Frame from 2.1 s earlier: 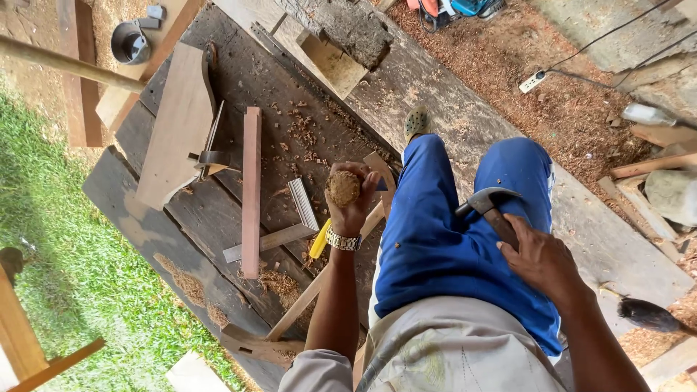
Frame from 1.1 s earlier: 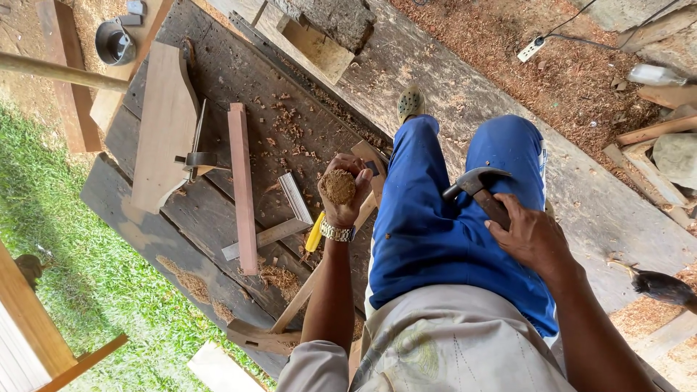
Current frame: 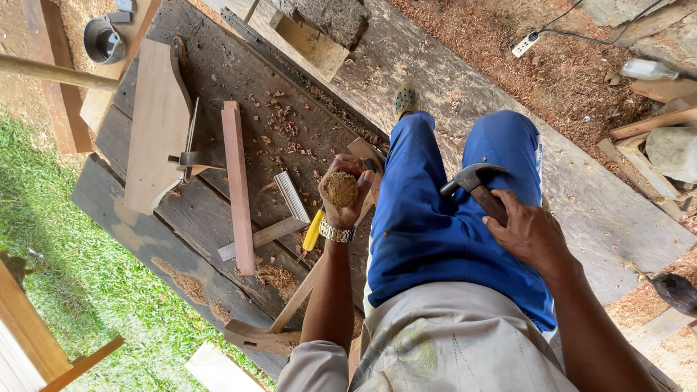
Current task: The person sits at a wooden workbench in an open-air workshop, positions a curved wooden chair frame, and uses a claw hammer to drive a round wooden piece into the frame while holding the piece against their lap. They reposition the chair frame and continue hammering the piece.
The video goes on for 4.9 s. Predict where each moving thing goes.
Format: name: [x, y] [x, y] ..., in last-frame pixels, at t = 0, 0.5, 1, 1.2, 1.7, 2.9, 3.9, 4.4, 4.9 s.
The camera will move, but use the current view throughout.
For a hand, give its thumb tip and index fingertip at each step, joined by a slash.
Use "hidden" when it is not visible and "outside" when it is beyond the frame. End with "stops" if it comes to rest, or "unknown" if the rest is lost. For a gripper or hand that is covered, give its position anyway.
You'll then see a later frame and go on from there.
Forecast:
claw hammer: [488, 200] [488, 200] [487, 200] [487, 201] [487, 200] [458, 178] [367, 189] [366, 186] [377, 179]
left hand: [373, 171]/[362, 174] [374, 173]/[364, 174] [374, 172]/[364, 174] [374, 171]/[364, 172] [372, 163]/[362, 164] [377, 168]/[367, 168] [376, 166]/[369, 150] [376, 170]/[373, 158] [374, 169]/[364, 153]
right hand: [484, 221]/[497, 190] [484, 221]/[497, 191] [484, 221]/[497, 191] [484, 222]/[496, 192] [485, 226]/[496, 190] [455, 208]/[473, 155] [401, 217]/[374, 183] [405, 214]/[374, 178] [410, 211]/[380, 176]

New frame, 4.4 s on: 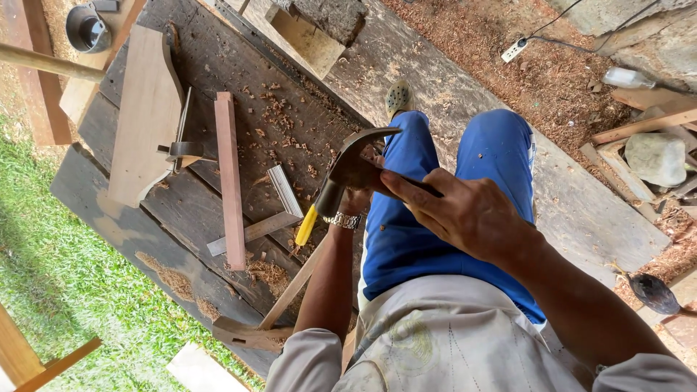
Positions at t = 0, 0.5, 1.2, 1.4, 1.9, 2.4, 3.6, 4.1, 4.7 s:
claw hammer: [378, 179] [387, 174] [389, 174] [388, 184] [382, 180] [388, 186] [503, 174] stops
narrow chisel with yellow handle: [309, 219] [309, 219] [309, 219] [309, 219] [309, 219] [309, 219] [309, 219] [309, 219] [307, 156]
left hand: [379, 170]/[376, 157] [381, 166]/[371, 150] [379, 168]/[370, 152] [380, 167]/[366, 141] [386, 159]/[376, 147] [386, 161]/[378, 151] [297, 220]/[288, 201] [316, 239]/[304, 236] [319, 154]/[305, 150]
right hand: [414, 209]/[388, 171] [417, 207]/[393, 170] [418, 209]/[397, 169] [414, 211]/[397, 176] [412, 210]/[389, 175] [410, 208]/[392, 176] [490, 193]/[509, 175] stops

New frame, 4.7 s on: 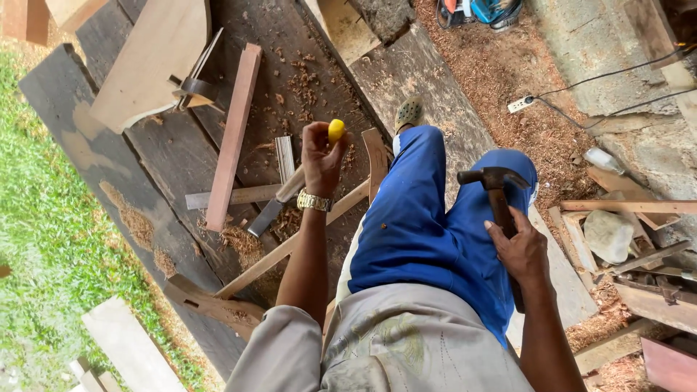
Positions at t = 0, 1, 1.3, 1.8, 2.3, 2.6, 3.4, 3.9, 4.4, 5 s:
claw hammer: [500, 209] [503, 213] [503, 214] [503, 213] [498, 208] [490, 188] [459, 210] [451, 184] [452, 186] [439, 193]
narrow chisel with yellow handle: [335, 132] [374, 135] [377, 136] [389, 142] [385, 149] [389, 155] [390, 165] [371, 154] [370, 156] [384, 162]
left hand: [346, 134]/[333, 125] [405, 127]/[388, 141] [406, 127]/[391, 141] [417, 135]/[400, 146] [417, 149]/[398, 154] [420, 155]/[403, 159] [416, 162]/[404, 163] [400, 148]/[391, 157] [401, 148]/[388, 160] [410, 165]/[400, 161]
right hand: [488, 222]/[507, 207] [490, 224]/[511, 210] [491, 224]/[513, 210] [491, 223]/[513, 210] [480, 224]/[506, 204] [471, 213]/[506, 178] [445, 222]/[475, 182] [447, 204]/[464, 165] [448, 207]/[465, 167] [435, 208]/[452, 165]

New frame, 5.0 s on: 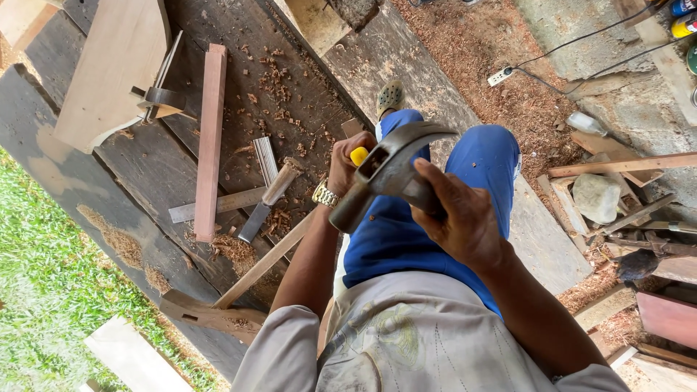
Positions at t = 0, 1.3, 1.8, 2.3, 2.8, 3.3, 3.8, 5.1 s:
claw hammer: [414, 185] [446, 174] [440, 167] [407, 145] [562, 115] [430, 97] [405, 127] [467, 147]
narrow chisel with yellow handle: [358, 157] [354, 140] [364, 138] [374, 133] [373, 116] [375, 110] [375, 115] [374, 122]
left hand: [384, 158]/[374, 155] [383, 129]/[368, 142] [391, 131]/[379, 139] [397, 129]/[388, 126] [397, 112]/[386, 119] [398, 109]/[388, 110] [401, 114]/[398, 102] [400, 119]/[384, 126]
right hand: [412, 201]/[423, 156] [441, 194]/[455, 156] [432, 192]/[449, 151] [420, 172]/[437, 123] [557, 74]/[554, 78] [439, 138]/[443, 92] [422, 151]/[411, 104] [451, 175]/[472, 163]

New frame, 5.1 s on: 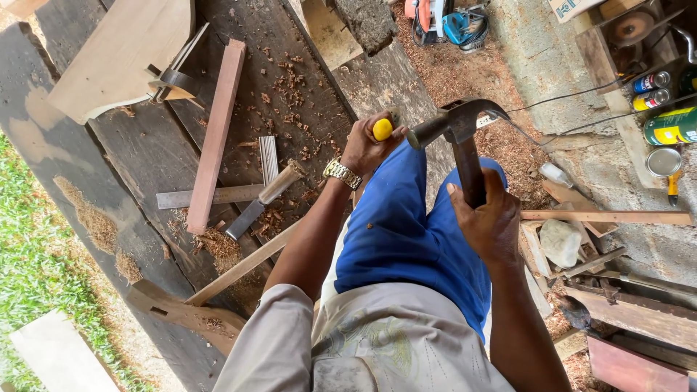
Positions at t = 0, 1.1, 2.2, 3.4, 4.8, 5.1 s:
claw hammer: [468, 163] [504, 86] [482, 152] [495, 172] [628, 228] [432, 189]
narrow chisel with yellow handle: [382, 130] [382, 116] [351, 135] [391, 151] [395, 163] [386, 162]
left hand: [408, 131]/[391, 136] [406, 122]/[397, 121] [377, 127]/[363, 142] [418, 162]/[398, 157] [418, 174]/[401, 167] [406, 177]/[408, 161]
right hand: [450, 188]/[471, 179] [471, 114]/[511, 64] [453, 175]/[485, 146] [462, 194]/[486, 194] [497, 195]/[515, 200] [437, 211]/[447, 197]

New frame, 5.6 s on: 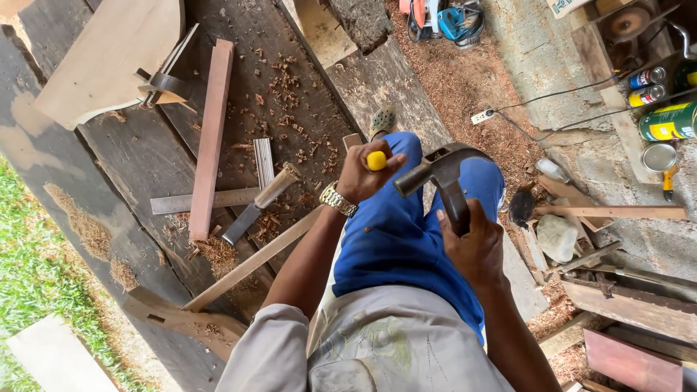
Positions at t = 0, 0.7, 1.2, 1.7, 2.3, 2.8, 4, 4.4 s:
claw hammer: [453, 199] [446, 197] [427, 199] [399, 187] [439, 216] [437, 196] [464, 207] [491, 158]
narrow chisel with yellow handle: [376, 161] [342, 161] [349, 162] [357, 165] [366, 168] [332, 149] [357, 106] [386, 117]
left hand: [404, 159]/[388, 166] [371, 149]/[356, 162] [379, 151]/[362, 162] [386, 158]/[376, 163] [389, 162]/[379, 162] [369, 140]/[360, 150] [385, 100]/[372, 110] [411, 116]/[401, 117]
right hand: [439, 213]/[460, 211] [432, 211]/[454, 210] [413, 212]/[434, 197] [416, 206]/[424, 182] [425, 216]/[439, 192] [435, 213]/[447, 199] [445, 226]/[465, 220] [467, 197]/[493, 162]

